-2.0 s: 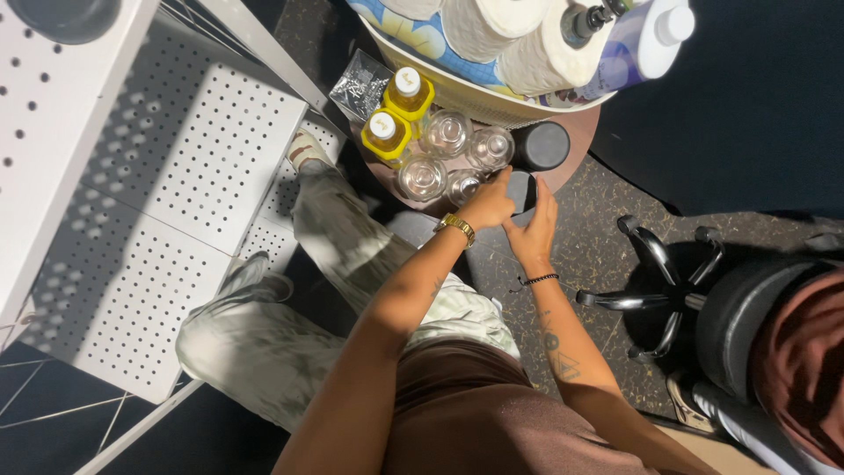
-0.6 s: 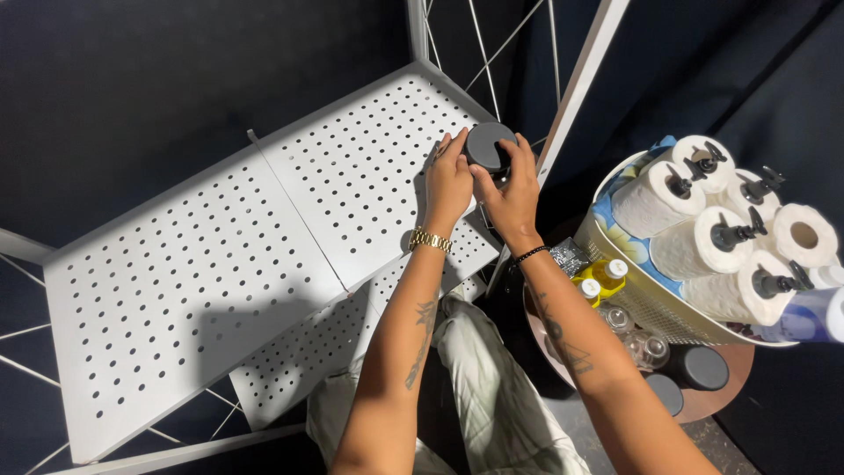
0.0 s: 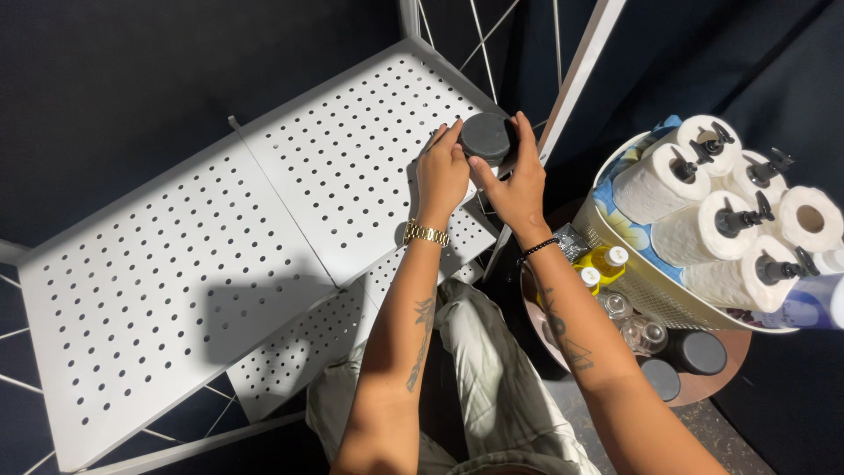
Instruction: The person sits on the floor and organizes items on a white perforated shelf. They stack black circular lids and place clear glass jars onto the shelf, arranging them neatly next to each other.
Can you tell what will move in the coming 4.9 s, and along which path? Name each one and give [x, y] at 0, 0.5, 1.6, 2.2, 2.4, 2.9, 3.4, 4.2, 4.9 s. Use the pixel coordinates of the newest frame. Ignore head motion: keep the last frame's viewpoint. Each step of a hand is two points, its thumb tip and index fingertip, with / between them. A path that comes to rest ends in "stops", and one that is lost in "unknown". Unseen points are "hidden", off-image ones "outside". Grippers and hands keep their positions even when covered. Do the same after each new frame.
black round lid: [659, 380] [659, 380] [659, 380] [656, 376] [653, 375] [679, 395] [538, 204] [481, 127] [482, 127]
left hand: [455, 147]/[460, 121] [452, 149]/[457, 121] [680, 356]/[693, 354] [687, 387]/[661, 377] [682, 388]/[661, 384] [660, 380]/[661, 364] [500, 215]/[499, 185] [452, 145]/[449, 123] [455, 146]/[447, 123]
right hand: [471, 159]/[521, 112] [470, 158]/[519, 113] [733, 389]/[763, 383] [635, 402]/[675, 379] [634, 398]/[672, 377] [648, 407]/[711, 392] [504, 232]/[561, 206] [462, 157]/[517, 106] [461, 155]/[513, 106]

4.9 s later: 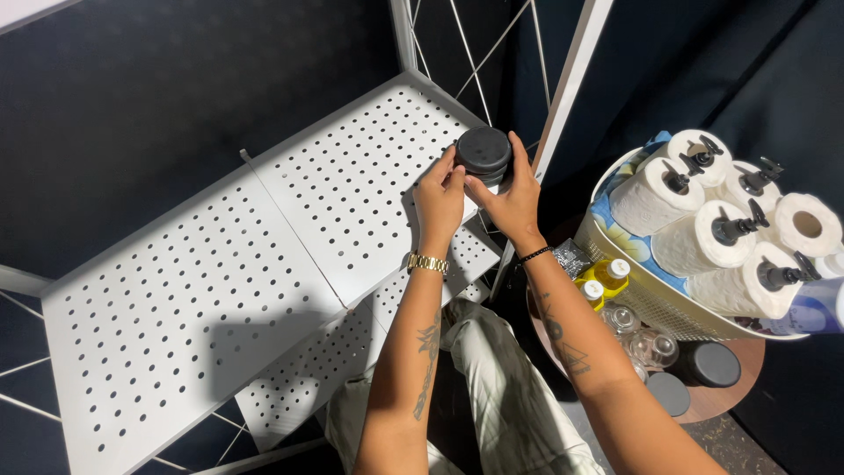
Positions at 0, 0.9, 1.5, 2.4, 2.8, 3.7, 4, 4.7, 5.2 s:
black round lid: [667, 393] [667, 393] [667, 393] [675, 396] [677, 396] [679, 399] [624, 307] [489, 136] [488, 141]
left hand: [459, 169]/[451, 149] [461, 173]/[450, 148] [354, 383]/[359, 387] unknown
right hand: [465, 177]/[513, 129] [464, 177]/[512, 127] [462, 184]/[509, 134] [714, 383]/[737, 366] [682, 427]/[720, 409] [664, 417]/[720, 388] [614, 340]/[673, 290] [479, 164]/[510, 118] [488, 165]/[523, 124]

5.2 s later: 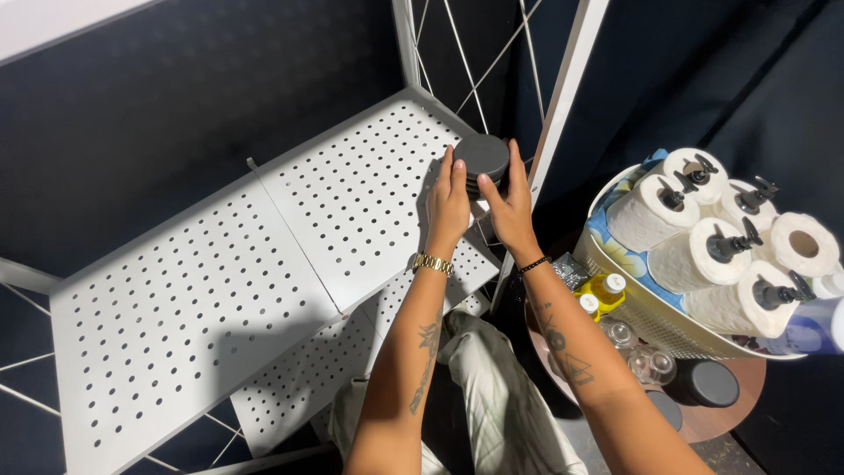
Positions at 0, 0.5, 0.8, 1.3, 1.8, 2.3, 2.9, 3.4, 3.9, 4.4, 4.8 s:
black round lid: [663, 410] [663, 410] [663, 410] [663, 410] [663, 410] [667, 424] [698, 432] [577, 245] [471, 145] stops
left hand: [459, 162]/[449, 147] [458, 162]/[451, 148] [434, 163]/[426, 149] [563, 255]/[548, 233] [675, 472]/[672, 462] [644, 456]/[634, 430] [677, 452]/[671, 396] [562, 281]/[546, 219] [452, 161]/[446, 123] [431, 128]/[451, 121] [432, 127]/[471, 131]
right hand: [480, 178]/[514, 140] [484, 177]/[514, 141] [503, 203]/[530, 168] [722, 337]/[738, 316] [680, 420]/[724, 457] [659, 437]/[681, 450] [695, 454]/[716, 430] [579, 284]/[617, 229] [475, 172]/[502, 132] [511, 144]/[503, 129] [518, 132]/[480, 128]

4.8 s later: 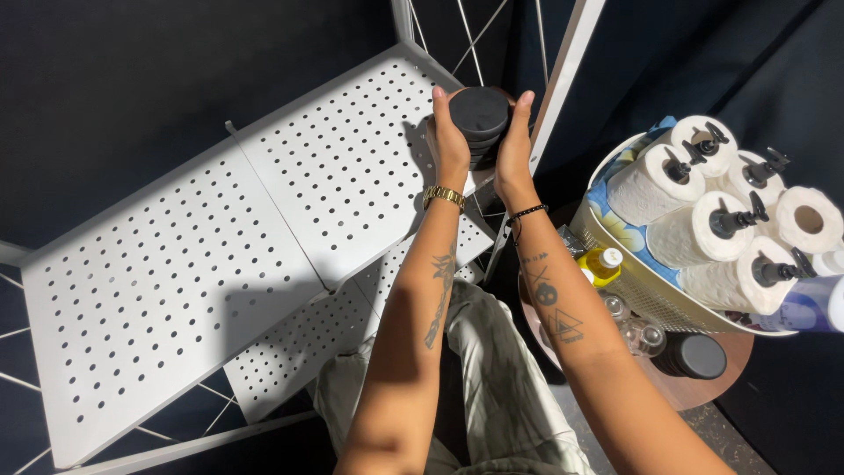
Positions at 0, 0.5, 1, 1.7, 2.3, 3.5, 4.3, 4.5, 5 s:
black round lid: [479, 111] [479, 110] [477, 110] [449, 76] stops
black round lid: [700, 356] [700, 356] [700, 356] [700, 356] [700, 356] [696, 359] [599, 268] [526, 188] [483, 152]
left hand: [434, 89]/[475, 94] [432, 91]/[463, 82] [452, 121]/[441, 131] [415, 89]/[413, 104] [573, 213]/[589, 207] [723, 364]/[686, 340] [560, 256]/[571, 248] [490, 195]/[493, 176] [469, 170]/[454, 147]
right hand: [529, 95]/[486, 91] [525, 107]/[512, 87] [475, 176]/[526, 128] [451, 134]/[477, 123] [610, 254]/[616, 237] [681, 376]/[737, 361] [573, 293]/[629, 282] [499, 218]/[551, 197] [477, 181]/[509, 149]

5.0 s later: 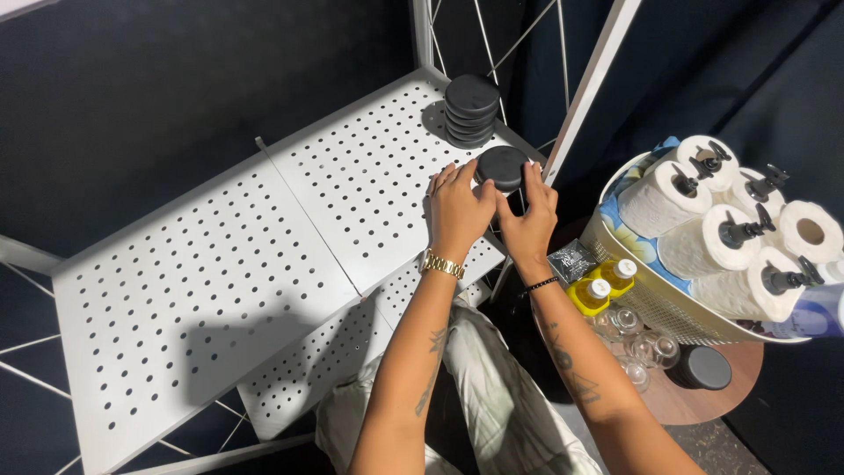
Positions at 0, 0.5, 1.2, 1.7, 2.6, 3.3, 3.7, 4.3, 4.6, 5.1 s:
black round lid: [707, 368] [707, 368] [707, 368] [707, 368] [711, 402] [513, 173] [500, 150] stops
left hand: [491, 182]/[476, 161] [491, 177]/[477, 157] [506, 190]/[485, 161] [733, 363]/[745, 347] [685, 414]/[700, 373] [489, 196]/[481, 161] [473, 175]/[469, 146] [467, 186]/[465, 153] [474, 191]/[468, 154] [475, 191]/[471, 153]
right hand: [496, 194]/[528, 163] [498, 180]/[532, 155] [659, 318]/[694, 297] [718, 409]/[752, 401] [695, 420]/[746, 388] [500, 200]/[539, 178] [477, 169]/[510, 157] [489, 173]/[527, 145] stops

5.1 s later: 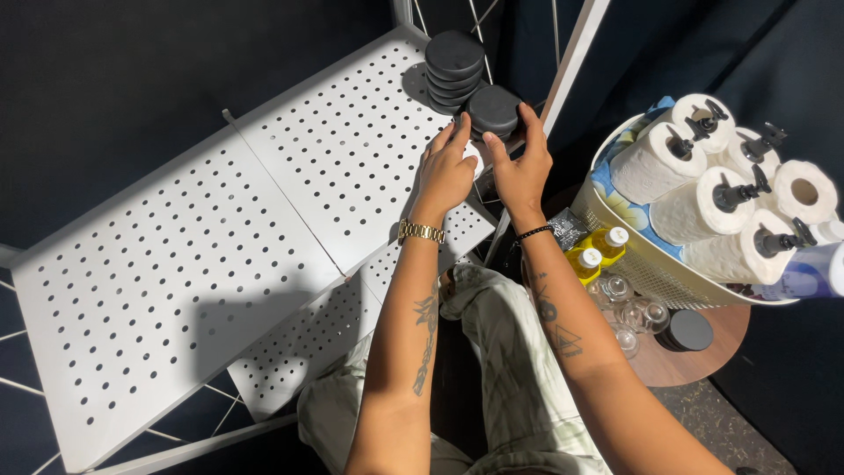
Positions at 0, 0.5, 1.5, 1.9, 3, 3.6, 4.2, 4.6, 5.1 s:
black round lid: [688, 330] [688, 330] [688, 330] [688, 330] [675, 358] [699, 359] [563, 161] [490, 103] [491, 107]
left hand: [471, 157]/[466, 117] [471, 158]/[465, 117] [428, 129]/[438, 158] [639, 260]/[646, 242] [687, 367]/[650, 345] [703, 365]/[680, 336] [522, 165]/[535, 139] [457, 116]/[461, 82] [470, 119]/[457, 97]
right hand: [487, 134]/[524, 103] [488, 134]/[524, 102] [659, 278]/[665, 266] [750, 365]/[770, 361] [662, 369]/[697, 342] [679, 377]/[734, 356] [538, 192]/[607, 174] [463, 123]/[523, 109] [489, 129]/[531, 100]

